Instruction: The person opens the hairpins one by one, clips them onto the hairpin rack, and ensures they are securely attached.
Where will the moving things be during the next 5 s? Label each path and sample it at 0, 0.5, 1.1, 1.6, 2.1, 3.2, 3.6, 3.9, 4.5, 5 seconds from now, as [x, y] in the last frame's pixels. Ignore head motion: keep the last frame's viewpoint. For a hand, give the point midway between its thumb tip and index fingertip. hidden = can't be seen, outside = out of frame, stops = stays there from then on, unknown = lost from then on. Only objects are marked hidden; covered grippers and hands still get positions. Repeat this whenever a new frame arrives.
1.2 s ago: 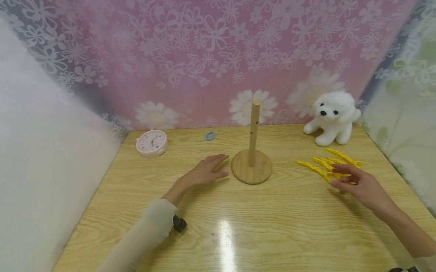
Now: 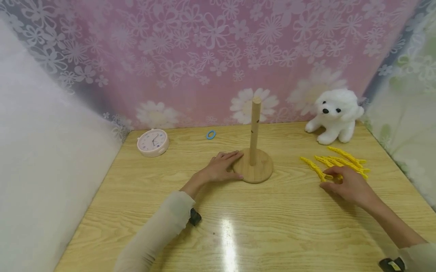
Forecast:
yellow hairpin: [317, 169] [319, 170] [316, 172] [304, 162] [284, 157] [257, 159] stops
right hand: [325, 178] [331, 171] [329, 171] [320, 164] [300, 157] [272, 156] [269, 157] stops

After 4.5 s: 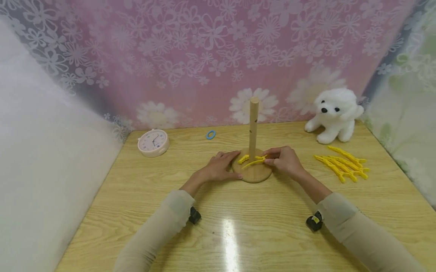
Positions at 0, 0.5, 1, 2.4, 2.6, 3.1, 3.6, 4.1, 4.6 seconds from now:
yellow hairpin: [332, 166] [332, 166] [332, 166] [332, 166] [332, 166] [324, 166] [321, 169] [321, 171] [322, 175]
right hand: [268, 159] [267, 160] [267, 159] [328, 165] [340, 167] [341, 175] [336, 176] stops

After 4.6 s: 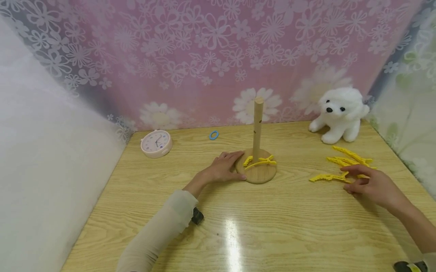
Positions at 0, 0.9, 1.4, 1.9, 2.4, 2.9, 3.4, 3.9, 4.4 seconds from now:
yellow hairpin: [331, 178] [330, 182] [327, 178] [325, 177] [312, 158] [293, 153] [279, 150] [268, 152] [261, 154]
right hand: [343, 177] [341, 174] [340, 181] [339, 174] [328, 159] [309, 153] [293, 150] [284, 151] [275, 152]

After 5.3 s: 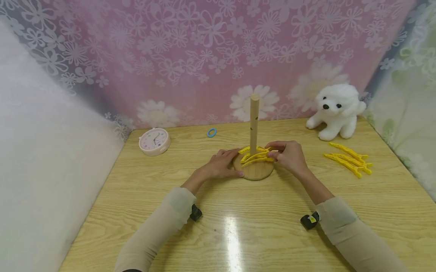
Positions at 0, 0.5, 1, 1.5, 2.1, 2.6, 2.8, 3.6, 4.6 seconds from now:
right hand: [271, 151] [270, 152] [270, 152] [270, 152] [278, 149] [306, 151] [320, 153] [355, 168] [357, 168]

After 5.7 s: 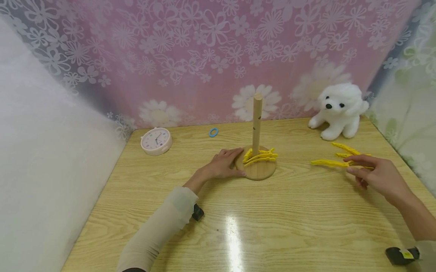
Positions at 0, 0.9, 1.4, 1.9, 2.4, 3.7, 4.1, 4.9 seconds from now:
yellow hairpin: [332, 164] [300, 147] [278, 143] [264, 146] [259, 148] stops
right hand: [348, 164] [317, 146] [294, 142] [279, 143] [274, 145] [273, 146] [273, 144] [309, 144]

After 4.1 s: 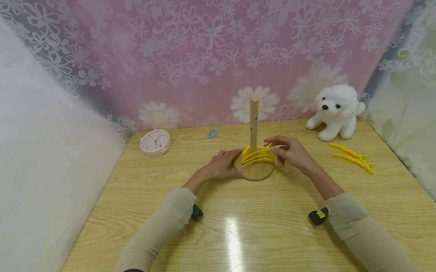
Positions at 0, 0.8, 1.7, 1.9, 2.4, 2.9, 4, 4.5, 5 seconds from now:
yellow hairpin: [356, 161] [356, 161] [356, 161] [356, 161] [352, 160] [353, 161] [329, 147] [309, 143] [294, 140]
right hand: [271, 144] [306, 144] [364, 152] [369, 158] [368, 166] [369, 165] [346, 149] [326, 144] [312, 138]

